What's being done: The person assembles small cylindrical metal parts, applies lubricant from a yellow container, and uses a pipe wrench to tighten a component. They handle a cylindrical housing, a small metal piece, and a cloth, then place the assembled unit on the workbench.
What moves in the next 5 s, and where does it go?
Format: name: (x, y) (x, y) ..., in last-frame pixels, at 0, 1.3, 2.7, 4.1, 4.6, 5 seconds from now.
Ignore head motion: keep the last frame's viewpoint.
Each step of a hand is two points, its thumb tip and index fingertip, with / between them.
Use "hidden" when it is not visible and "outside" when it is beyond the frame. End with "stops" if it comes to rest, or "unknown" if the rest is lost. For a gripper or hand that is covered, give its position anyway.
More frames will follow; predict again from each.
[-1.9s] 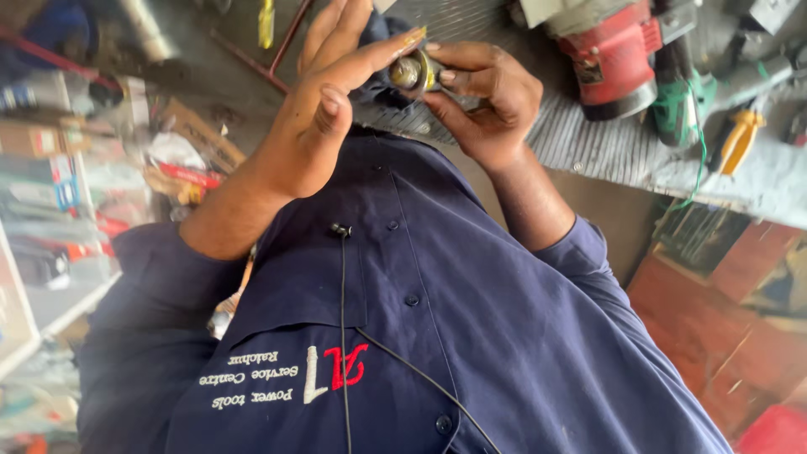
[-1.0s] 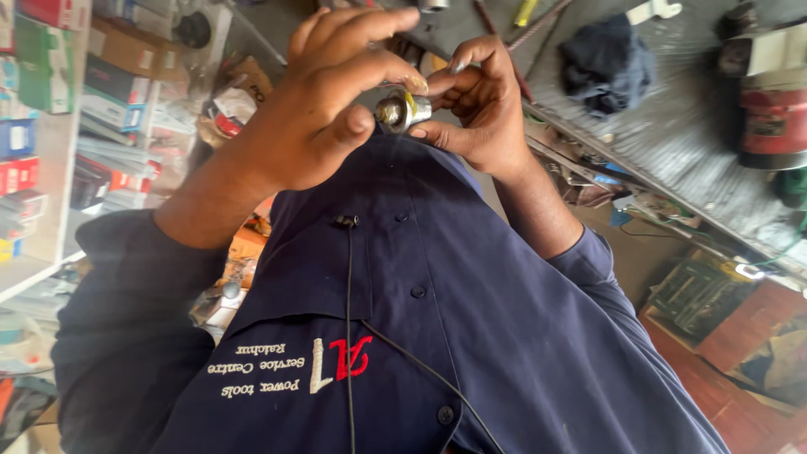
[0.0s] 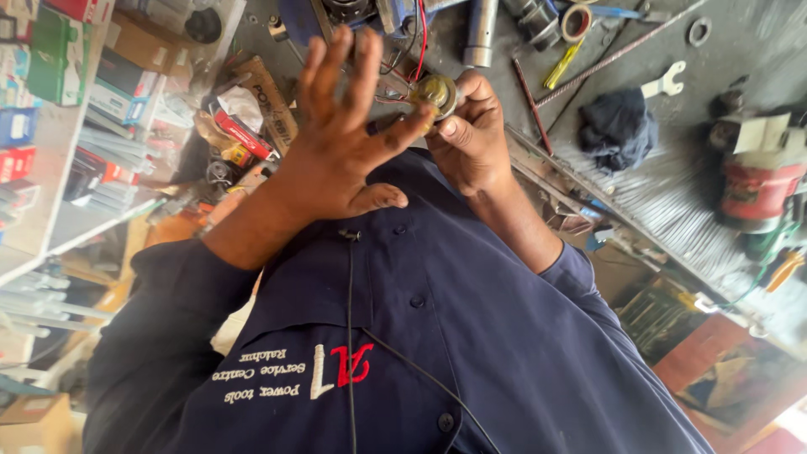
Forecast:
dark blue cloth: (618, 129) (618, 129) (618, 157) hidden (393, 114) (445, 114)
left hand: (403, 198)/(428, 105) outside (437, 137)/(467, 78) (278, 13)/outside outside outside
right hand: (452, 123)/(457, 99) (269, 3)/outside (666, 132)/(705, 151) unknown

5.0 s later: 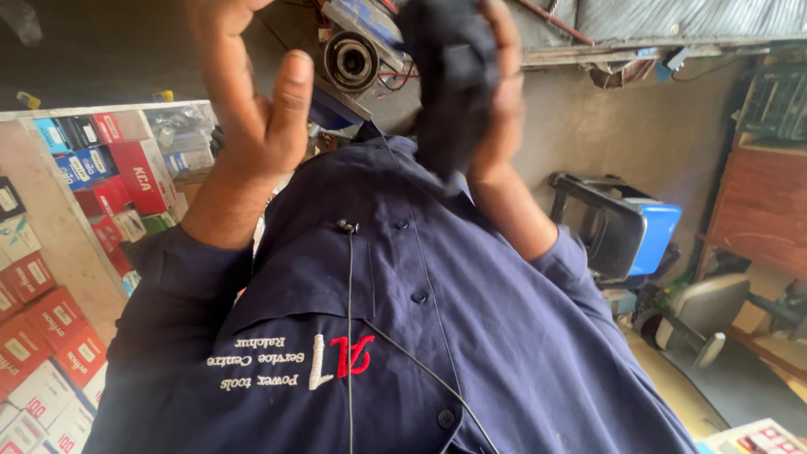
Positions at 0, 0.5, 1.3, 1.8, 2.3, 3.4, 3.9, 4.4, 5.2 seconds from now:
dark blue cloth: (448, 82) (339, 49) (353, 83) (487, 60) (476, 69) (535, 29) outside outside outside
left hand: (310, 58)/outside (271, 105)/(228, 50) (309, 119)/(271, 68) (447, 117)/(468, 63) (513, 114)/(509, 77) (554, 54)/outside (559, 65)/(568, 48) (457, 94)/(460, 77) (322, 134)/(279, 69)
right hand: (485, 87)/(454, 21) (332, 98)/(325, 65) (382, 64)/(390, 10) (473, 82)/(505, 31) (559, 66)/(441, 64) outside outside outside (362, 74)/(355, 2)

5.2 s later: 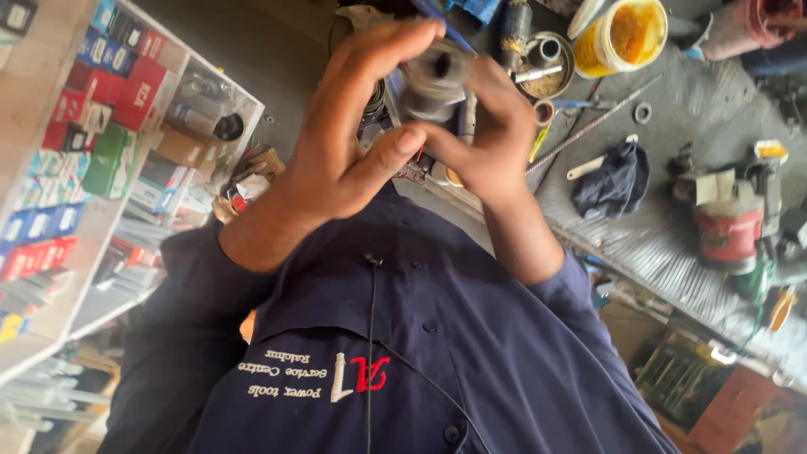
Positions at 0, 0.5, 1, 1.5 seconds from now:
steel cylindrical tool holder: (435, 82) (353, 59) (343, 76) hidden
left hand: (399, 118)/(403, 60) (376, 45)/(382, 45) (378, 67)/(378, 81) unknown
right hand: (424, 130)/(450, 85) (376, 130)/(399, 84) (353, 132)/(378, 85) (343, 129)/(376, 81)

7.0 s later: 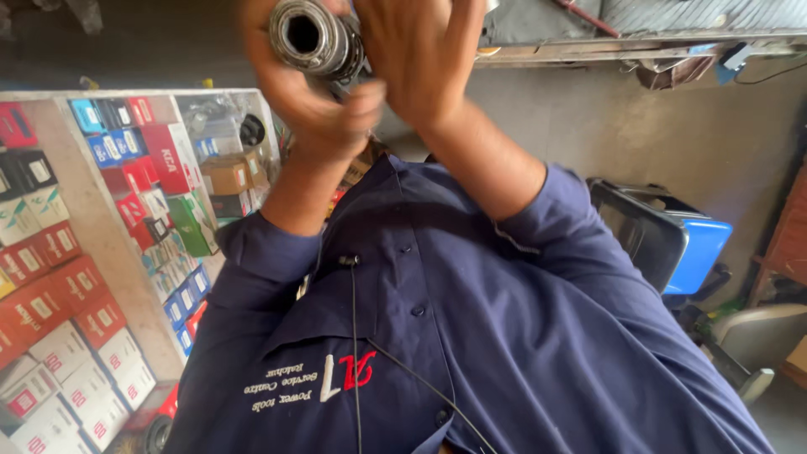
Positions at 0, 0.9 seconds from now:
black cylindrical housing: (349, 63) (363, 22)
steel cylindrical tool holder: (306, 35) (278, 77)
left hand: (344, 85)/outside (350, 55)/(307, 37)

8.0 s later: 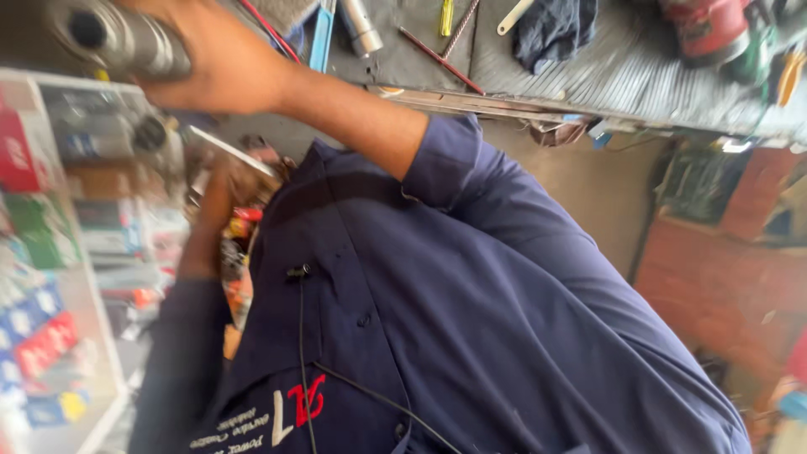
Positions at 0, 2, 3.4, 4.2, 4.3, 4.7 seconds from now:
black cylindrical housing: (177, 57) (552, 58) (571, 27) (571, 27) (567, 31) (593, 23)
steel cylindrical tool holder: (113, 35) (579, 6) outside outside outside outside
right hand: (145, 89)/outside (567, 24)/outside outside (599, 73)/(585, 52) (582, 62)/(561, 43) (582, 53)/(595, 11)

